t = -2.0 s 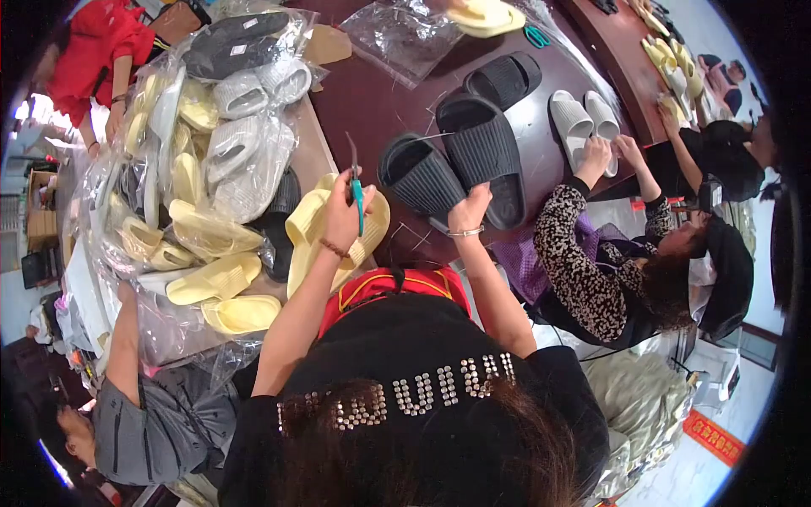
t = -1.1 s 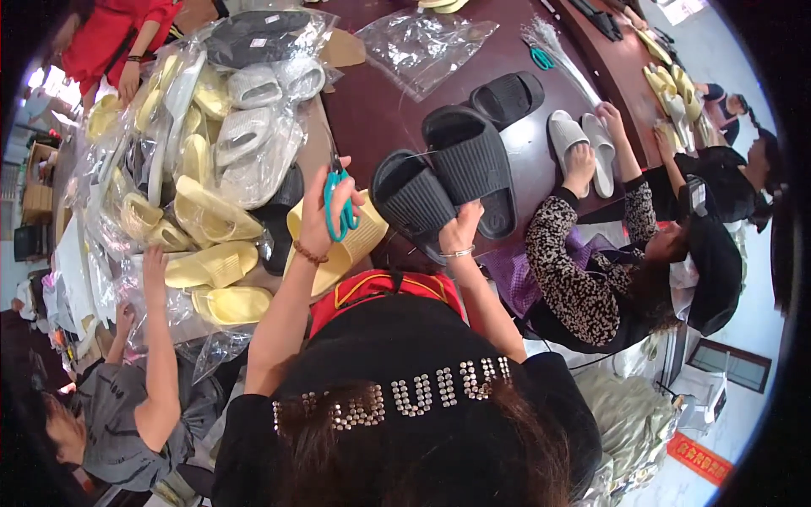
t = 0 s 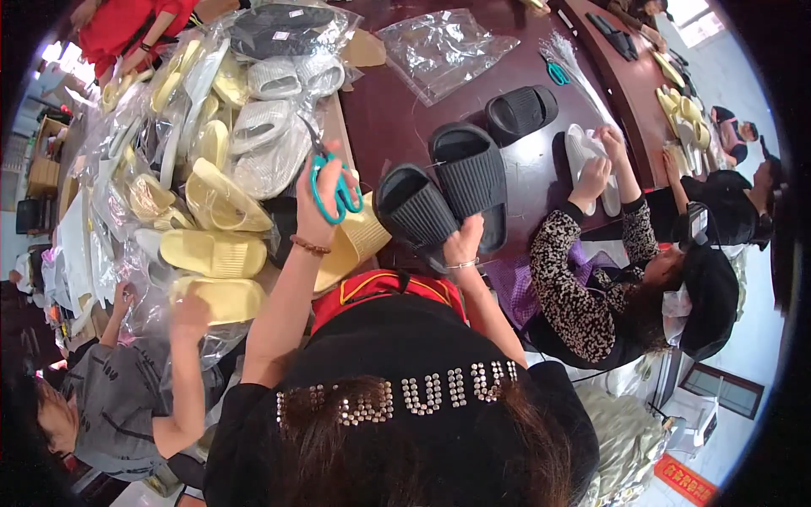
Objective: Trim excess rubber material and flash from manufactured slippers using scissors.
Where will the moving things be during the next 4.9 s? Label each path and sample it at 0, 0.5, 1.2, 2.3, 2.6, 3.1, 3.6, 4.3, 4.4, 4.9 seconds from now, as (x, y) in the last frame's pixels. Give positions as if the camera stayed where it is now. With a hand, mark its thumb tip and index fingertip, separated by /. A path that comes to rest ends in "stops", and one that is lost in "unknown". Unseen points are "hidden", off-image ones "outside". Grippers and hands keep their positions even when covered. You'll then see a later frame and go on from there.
teal-handled scissors: (328, 171) (355, 199) (296, 192) (303, 174) (309, 201) (350, 244) (378, 220) (280, 274) (289, 258) (311, 203)
black ribbed slipper: (417, 213) (405, 228) (405, 230) (380, 200) (406, 193) (414, 206) (472, 181) (508, 111) (517, 112) (517, 112)
black ribbed slipper: (470, 180) (437, 192) (441, 227) (492, 172) (497, 161) (461, 149) (513, 133) (529, 100) (536, 104) (536, 104)
yellow ribbed slipper: (315, 221) (315, 221) (315, 221) (315, 221) (315, 221) (315, 221) (315, 221) (315, 221) (315, 221) (336, 208)
yellow ribbed slipper: (354, 241) (354, 241) (354, 241) (354, 241) (354, 241) (354, 241) (354, 241) (354, 241) (354, 241) (418, 205)
left hand: (344, 166)/(347, 151) (368, 203)/(359, 181) (315, 184)/(296, 169) (319, 180)/(319, 160) (325, 203)/(321, 182) (369, 237)/(361, 224) (395, 218)/(386, 200) (289, 267)/(272, 256) (296, 256)/(278, 242) (315, 209)/(308, 187)
right hand: (454, 229)/(458, 201) (448, 228)/(445, 205) (367, 124)/(380, 119) (493, 195)/(505, 179) (477, 203)/(493, 184) (443, 210)/(466, 169) (509, 185)/(505, 174) (461, 123)/(480, 106) (392, 175)/(395, 158) (377, 204)/(380, 189)

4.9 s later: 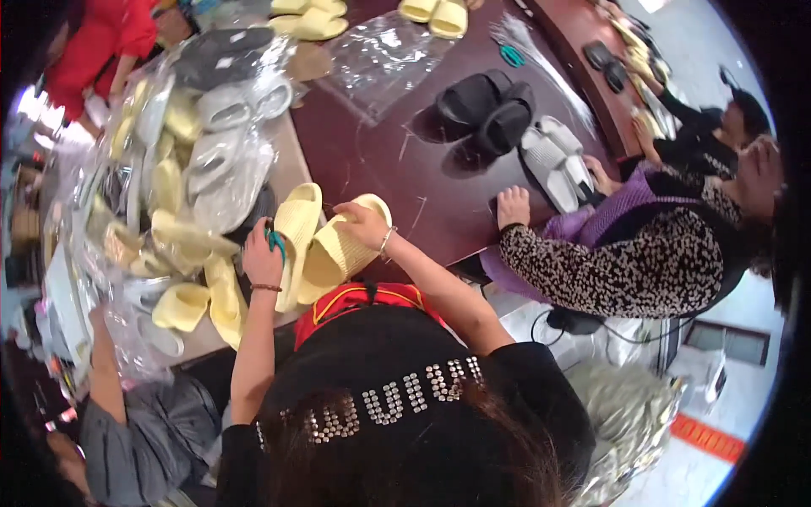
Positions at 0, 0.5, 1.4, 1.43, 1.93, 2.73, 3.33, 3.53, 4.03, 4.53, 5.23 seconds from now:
teal-handled scissors: (272, 236) (287, 219) (306, 205) (305, 207) (281, 218) (274, 198) (298, 208) (291, 232) (317, 216) (305, 220) (268, 225)
yellow ribbed slipper: (295, 238) (316, 222) (334, 212) (333, 211) (321, 209) (317, 266) (330, 257) (324, 244) (338, 221) (340, 211) (344, 217)
yellow ribbed slipper: (342, 247) (407, 220) (390, 215) (392, 214) (403, 208) (359, 225) (354, 194) (389, 198) (397, 199) (389, 185) (398, 163)
left hand: (277, 241)/(267, 220) (294, 229)/(284, 211) (308, 211)/(300, 194) (309, 211)/(300, 193) (289, 226)/(276, 203) (286, 198)/(277, 187) (307, 213)/(293, 193) (303, 235)/(288, 216) (320, 226)/(306, 203) (320, 223)/(304, 212) (281, 220)/(266, 203)
right hand: (337, 224)/(338, 208) (373, 188)/(379, 172) (415, 209)/(425, 204) (420, 209)/(430, 205) (407, 209)/(390, 207) (367, 223)/(345, 222) (359, 192)/(348, 194) (394, 199)/(394, 193) (417, 211)/(430, 195) (360, 211)/(380, 210) (375, 199)/(385, 180)

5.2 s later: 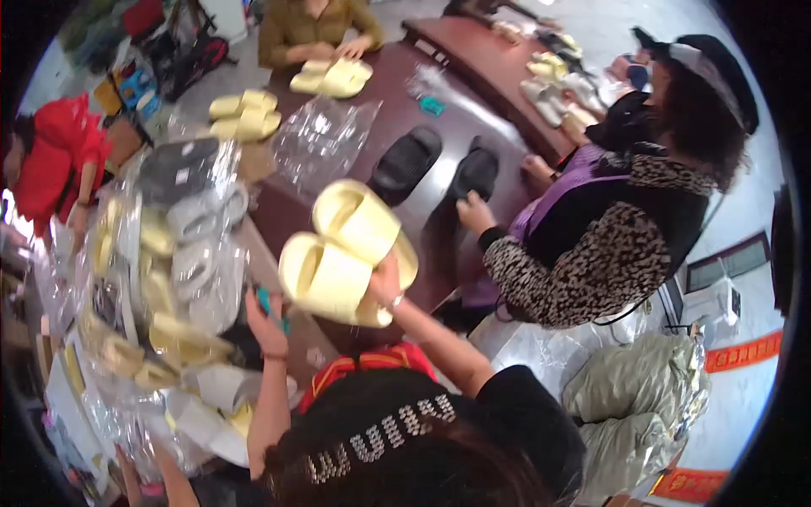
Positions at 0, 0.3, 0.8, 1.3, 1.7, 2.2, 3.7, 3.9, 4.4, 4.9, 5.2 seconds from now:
teal-handled scissors: (265, 299) (280, 282) (317, 248) (313, 313) (325, 284) (291, 263) (298, 242) (290, 221) (298, 271) (297, 333) (312, 311)
yellow ribbed slipper: (329, 281) (341, 262) (369, 263) (347, 284) (328, 271) (346, 272) (333, 271) (311, 245) (344, 231) (338, 295) (327, 280)
yellow ribbed slipper: (364, 229) (383, 213) (405, 212) (390, 244) (374, 229) (382, 226) (369, 260) (369, 260) (382, 274) (406, 204) (348, 218)
left hand: (275, 293)/(259, 280) (294, 274)/(272, 256) (329, 255)/(307, 232) (322, 303)/(321, 274) (326, 288)/(339, 264) (298, 260)/(304, 239) (310, 252)/(296, 227) (301, 236)/(284, 211) (309, 265)/(292, 257) (316, 333)/(290, 318) (333, 310)/(304, 301)
right hand: (354, 260)/(359, 241) (371, 247)/(377, 228) (398, 247)/(401, 232) (386, 275)/(387, 272) (375, 264)/(373, 239) (376, 262)/(379, 239) (310, 384)/(307, 380) (313, 384)/(311, 376) (399, 275)/(406, 259) (387, 272)/(395, 248) (350, 304)/(356, 273)

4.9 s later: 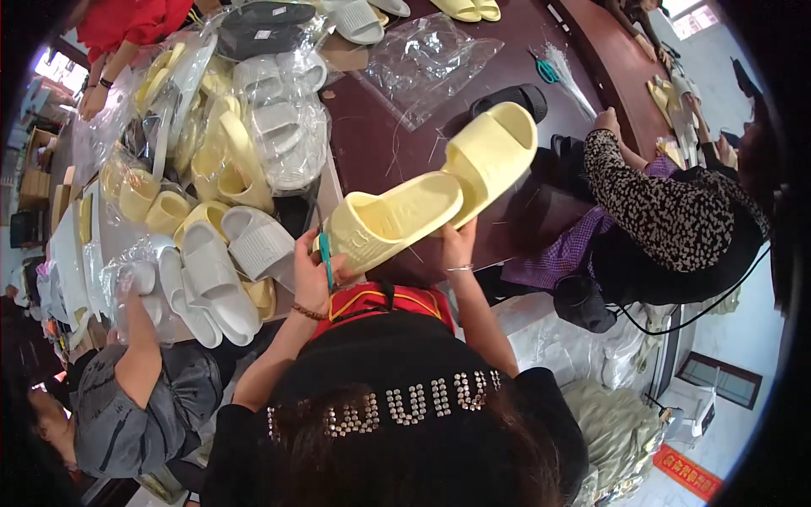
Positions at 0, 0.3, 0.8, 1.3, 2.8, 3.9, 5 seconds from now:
teal-handled scissors: (324, 247) (350, 229) (348, 230) (378, 236) (280, 267) (224, 250) (393, 153)
yellow ribbed slipper: (387, 222) (380, 202) (419, 230) (427, 222) (538, 162) stops
yellow ribbed slipper: (488, 158) (425, 147) (451, 164) (418, 152) (557, 136) stops
light grey ribbed slipper: (218, 279) (218, 279) (218, 279) (218, 279) (218, 279) (238, 290) (403, 208)
light grey ribbed slipper: (264, 246) (264, 246) (264, 246) (264, 246) (264, 246) (293, 237) (454, 190)
left hand: (345, 254)/(322, 229) (375, 235)/(344, 215) (372, 246)/(350, 214) (393, 253)/(374, 212) (295, 275)/(281, 245) (232, 272)/(227, 237) (397, 169)/(398, 141)
right hand: (440, 218)/(457, 198) (390, 237)/(408, 207) (435, 254)/(441, 217) (445, 245)/(436, 214) (353, 181)/(351, 173) (323, 234)/(319, 218) (474, 203)/(474, 194)

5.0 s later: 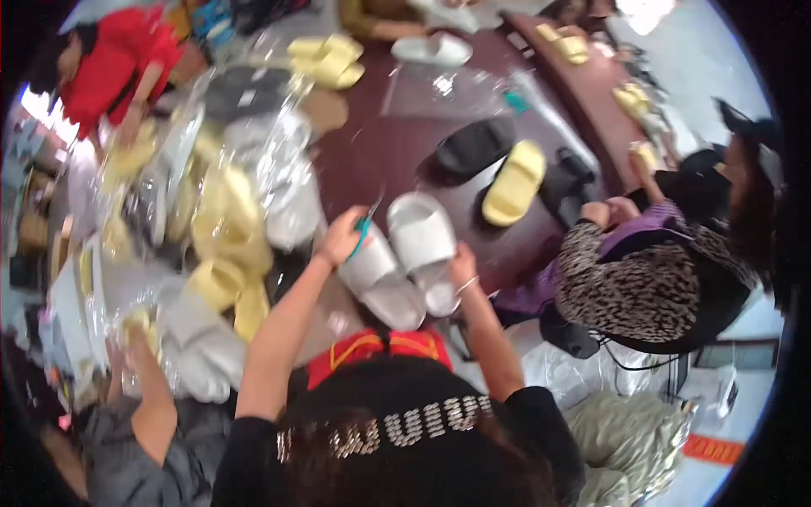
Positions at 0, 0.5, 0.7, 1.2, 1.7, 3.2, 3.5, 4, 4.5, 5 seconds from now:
teal-handled scissors: (364, 224) (346, 247) (350, 245) (333, 294) (364, 308) (347, 227) (317, 170) (319, 211) (382, 235) (333, 239)
light grey ribbed slipper: (378, 276) (371, 301) (371, 299) (377, 298) (349, 278) (349, 259) (362, 182) (373, 229) (401, 270) (417, 247)
light grey ribbed slipper: (424, 247) (415, 270) (407, 278) (427, 301) (411, 287) (415, 285) (412, 287) (416, 279) (439, 229) (461, 211)
left hand: (369, 239)/(366, 213) (353, 260)/(342, 240) (352, 250)/(346, 230) (346, 289)/(342, 272) (375, 310)/(377, 291) (347, 235)/(347, 215) (332, 172)/(310, 145) (338, 219)/(315, 195) (390, 247)/(378, 224) (357, 239)/(347, 218)
right hand: (446, 255)/(445, 246) (386, 277)/(379, 254) (381, 271)/(372, 258) (387, 276)/(391, 272) (394, 265)/(396, 265) (420, 303)/(422, 299) (356, 328)/(349, 316) (417, 282)/(412, 285) (427, 267)/(424, 256) (438, 228)/(448, 218)

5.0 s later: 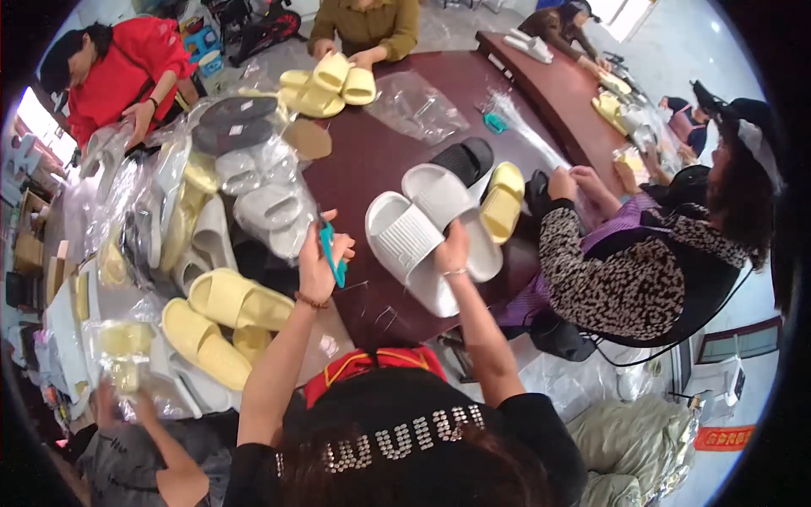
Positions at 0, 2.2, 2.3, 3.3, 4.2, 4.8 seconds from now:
teal-handled scissors: (327, 240) (327, 321) (328, 323) (309, 332) (364, 297) (307, 282)
light grey ribbed slipper: (411, 251) (414, 245) (414, 246) (414, 259) (394, 320) (375, 272)
light grey ribbed slipper: (454, 215) (434, 216) (431, 218) (452, 239) (408, 277) (439, 224)
left hand: (349, 240)/(341, 220) (342, 323)/(333, 304) (343, 324)/(334, 304) (317, 336)/(307, 319) (369, 313)/(367, 289) (326, 287)/(316, 268)
right hand: (432, 232)/(442, 223) (422, 233)/(415, 226) (421, 233)/(413, 226) (428, 257)/(433, 256) (441, 291)/(454, 274) (437, 274)/(446, 259)

